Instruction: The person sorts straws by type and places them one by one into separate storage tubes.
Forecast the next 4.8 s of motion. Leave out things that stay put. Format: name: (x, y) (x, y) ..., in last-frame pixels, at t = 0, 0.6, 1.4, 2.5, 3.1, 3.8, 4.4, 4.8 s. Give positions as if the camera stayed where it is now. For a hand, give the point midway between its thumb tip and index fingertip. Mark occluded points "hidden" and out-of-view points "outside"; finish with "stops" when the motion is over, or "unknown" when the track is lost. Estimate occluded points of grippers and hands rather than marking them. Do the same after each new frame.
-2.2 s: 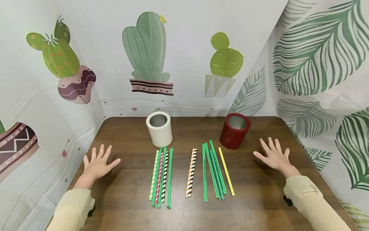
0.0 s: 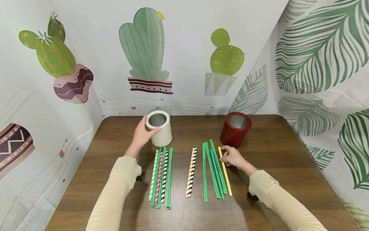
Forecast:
yellow straw: (225, 171) (226, 170) (219, 156) (190, 105) (174, 103) (169, 113) (166, 119) (164, 121)
right hand: (221, 154) (221, 153) (213, 139) (198, 92) (182, 93) (172, 107) (171, 114) (177, 122)

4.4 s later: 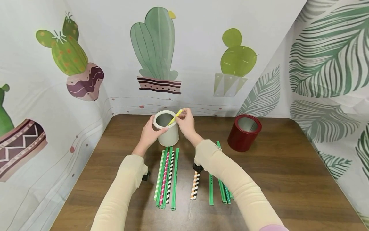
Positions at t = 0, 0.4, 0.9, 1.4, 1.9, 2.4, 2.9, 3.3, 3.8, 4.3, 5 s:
teal polka-dot straw: (227, 193) (227, 193) (227, 193) (227, 193) (227, 193) (227, 184) (221, 181) (220, 181) (221, 179) (216, 166) (205, 141)
right hand: (179, 114) (185, 122) (197, 136) (211, 148) (219, 155) (217, 157) (213, 158) (213, 158) (212, 157) (210, 145) (206, 120)

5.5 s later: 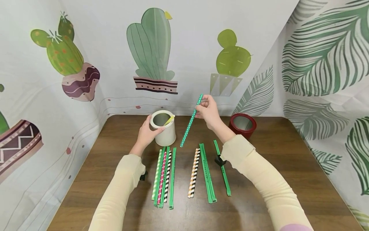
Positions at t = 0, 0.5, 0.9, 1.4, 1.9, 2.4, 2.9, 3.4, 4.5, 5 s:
teal polka-dot straw: (191, 121) (185, 109) (183, 108) (177, 111) (173, 116) (170, 119) stops
right hand: (199, 103) (197, 95) (195, 98) (188, 103) (180, 108) (181, 116) (189, 128) (194, 142) (195, 156) (191, 156)

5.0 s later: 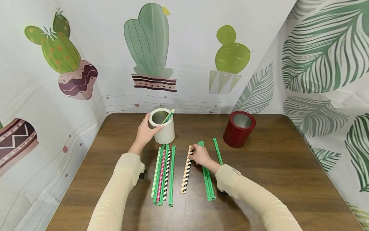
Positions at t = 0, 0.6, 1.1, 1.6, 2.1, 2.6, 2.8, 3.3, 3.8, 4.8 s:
black and white striped straw: (189, 170) (194, 172) (195, 172) (197, 172) (194, 159) (190, 137) (188, 127) (185, 108) (183, 103) (174, 113)
right hand: (190, 154) (190, 155) (191, 155) (191, 154) (188, 140) (190, 118) (191, 111) (194, 96) (193, 94) (180, 107)

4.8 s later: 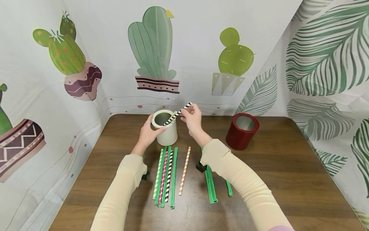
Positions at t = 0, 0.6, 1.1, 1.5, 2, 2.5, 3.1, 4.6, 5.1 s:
orange and white striped straw: (185, 171) (185, 171) (185, 171) (185, 171) (185, 171) (185, 170) (186, 171) (191, 162) (190, 149)
right hand: (183, 109) (178, 115) (183, 127) (186, 136) (187, 145) (187, 153) (188, 155) (188, 144) (188, 130)

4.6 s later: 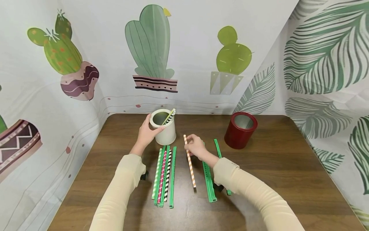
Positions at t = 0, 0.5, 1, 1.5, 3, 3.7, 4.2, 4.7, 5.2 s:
orange and white striped straw: (190, 161) (188, 149) (187, 129) (188, 106) (172, 116) (170, 118) stops
right hand: (187, 143) (186, 130) (189, 111) (195, 94) (178, 110) (176, 120) (174, 132) (171, 145) (168, 156)

